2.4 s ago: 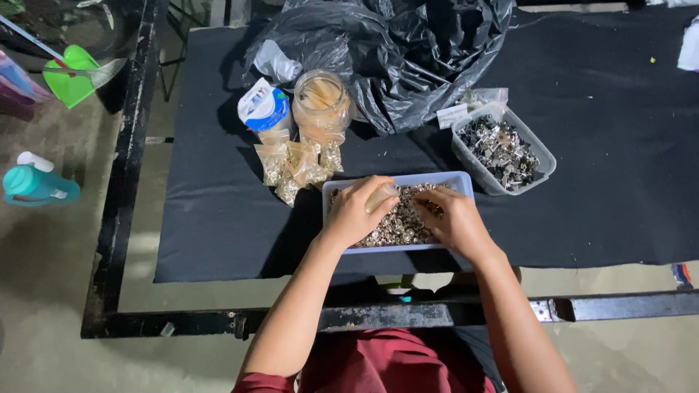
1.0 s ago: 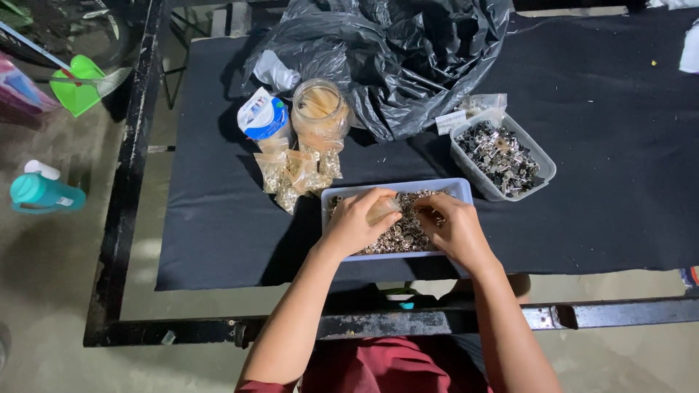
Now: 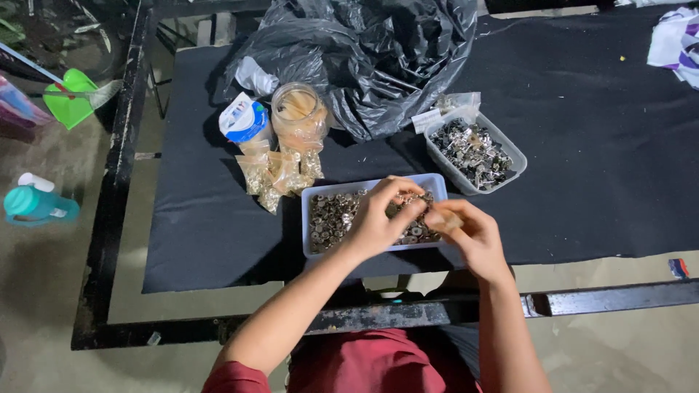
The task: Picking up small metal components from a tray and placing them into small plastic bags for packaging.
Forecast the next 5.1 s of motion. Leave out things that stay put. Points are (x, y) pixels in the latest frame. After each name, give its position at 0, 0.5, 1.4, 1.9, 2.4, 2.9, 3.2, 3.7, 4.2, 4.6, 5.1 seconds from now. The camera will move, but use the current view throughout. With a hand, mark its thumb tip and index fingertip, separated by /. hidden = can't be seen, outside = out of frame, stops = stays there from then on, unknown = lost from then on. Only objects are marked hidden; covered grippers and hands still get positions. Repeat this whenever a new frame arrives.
small clear plastic bag: (441, 221) (481, 238) (442, 204) (445, 193) (446, 193) (444, 196) (435, 194) (426, 181) (430, 199) (462, 194) (459, 188)
left hand: (426, 203)/(424, 194) (430, 227)/(431, 212) (369, 212)/(377, 217) (399, 223)/(402, 226) (413, 218)/(420, 214) (415, 238)/(412, 232) (420, 228)/(411, 224) (390, 222)/(393, 216) (391, 223)/(393, 214) (429, 248)/(430, 222) (410, 230)/(412, 225)
right hand: (442, 228)/(434, 207) (478, 248)/(472, 227) (427, 206)/(429, 174) (438, 186)/(432, 173) (439, 187)/(434, 172) (436, 187)/(433, 174) (424, 193)/(422, 175) (419, 188)/(448, 132) (419, 199)/(422, 174) (452, 199)/(469, 163) (445, 196)/(454, 157)

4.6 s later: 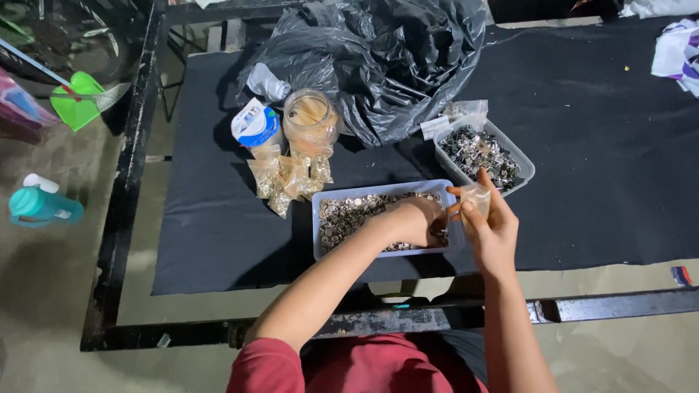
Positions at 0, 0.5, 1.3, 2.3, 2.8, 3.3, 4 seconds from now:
small clear plastic bag: (474, 200) (472, 194) (456, 192) (469, 192) (461, 200) (437, 209) (398, 211)
left hand: (441, 253)/(440, 227) (421, 235)/(423, 230) (397, 226)/(401, 224) (415, 239)/(419, 237) (437, 238)/(433, 229) (396, 219)/(409, 210) (377, 222)/(382, 213)
right hand: (464, 205)/(480, 169) (458, 202)/(467, 163) (443, 198)/(473, 150) (459, 186)/(467, 176) (444, 194)/(457, 178) (419, 219)/(426, 184) (398, 225)/(390, 205)

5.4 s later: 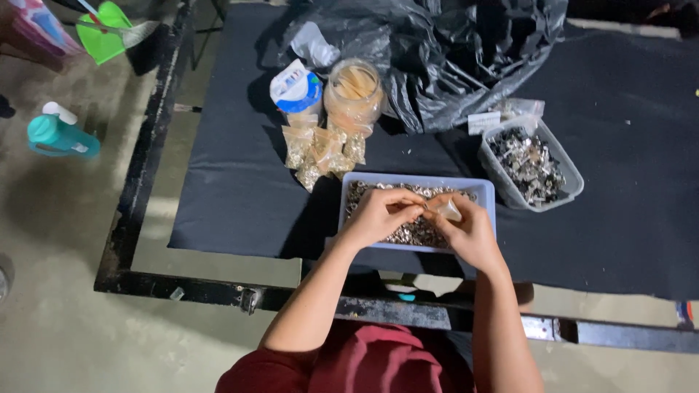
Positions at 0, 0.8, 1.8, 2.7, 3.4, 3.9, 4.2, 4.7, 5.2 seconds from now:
small clear plastic bag: (446, 209) (464, 209) (472, 207) (472, 208) (444, 207) (449, 206) (448, 199) (491, 206) (493, 213)
left hand: (418, 209)/(427, 200) (441, 205)/(445, 193) (447, 209)/(452, 196) (453, 213)/(459, 205) (444, 206)/(448, 205) (444, 197)/(446, 191) (434, 184)/(436, 187) (474, 222)/(469, 217) (475, 250)/(466, 227)
right hand: (423, 216)/(425, 207) (439, 209)/(442, 202) (449, 202)/(447, 206) (453, 208)/(457, 217) (436, 220)/(442, 203) (429, 228)/(447, 199) (444, 212)/(447, 198) (502, 205)/(482, 204) (484, 228)/(486, 195)

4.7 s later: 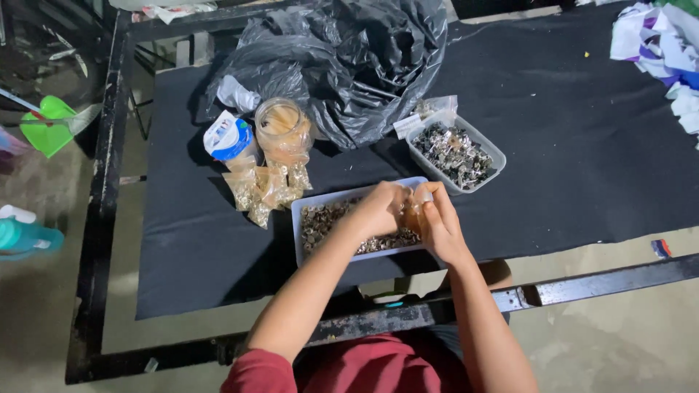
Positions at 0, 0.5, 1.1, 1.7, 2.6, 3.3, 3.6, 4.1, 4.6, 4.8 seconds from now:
small clear plastic bag: (419, 201) (423, 206) (414, 205) (395, 207) (394, 214) (391, 212) (381, 216) (379, 223) (389, 219) (392, 216)
left hand: (413, 218)/(410, 215) (426, 244)/(414, 225) (389, 231)/(386, 224) (362, 197)/(359, 215) (384, 216)/(389, 204) (326, 214)/(322, 210) (329, 220)/(322, 208) (346, 219)/(350, 215) (370, 216)/(375, 210) (374, 214)/(377, 211)
right hand: (427, 197)/(412, 201) (415, 222)/(414, 192) (400, 214)/(410, 194) (383, 223)/(390, 200) (380, 228)/(382, 207) (391, 223)/(383, 207) (377, 232)/(373, 206) (382, 235)/(374, 217) (384, 227)/(380, 216) (385, 224)/(382, 210)

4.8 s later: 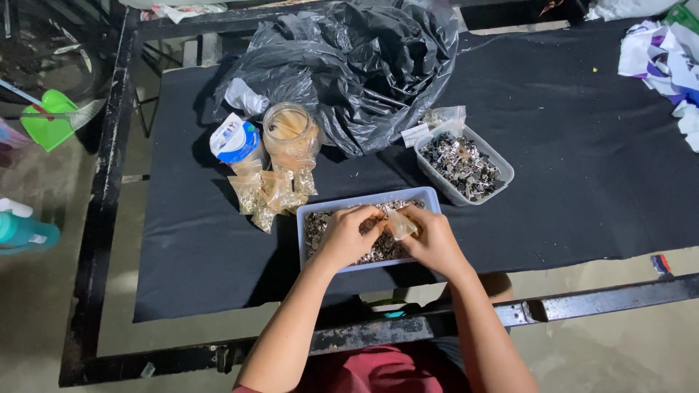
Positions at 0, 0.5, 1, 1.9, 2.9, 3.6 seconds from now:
small clear plastic bag: (401, 225) (405, 219) (400, 219) (395, 214) (392, 223) (408, 210)
left hand: (382, 222)/(386, 219) (383, 228)/(385, 227) (340, 246)/(330, 232) (363, 238)/(376, 219) (382, 230)/(384, 220) (384, 228)/(385, 220)
right hand: (393, 233)/(390, 218) (399, 226)/(395, 215) (396, 230)/(395, 208) (398, 228)/(398, 209) (391, 237)/(391, 217) (392, 224)/(400, 205)

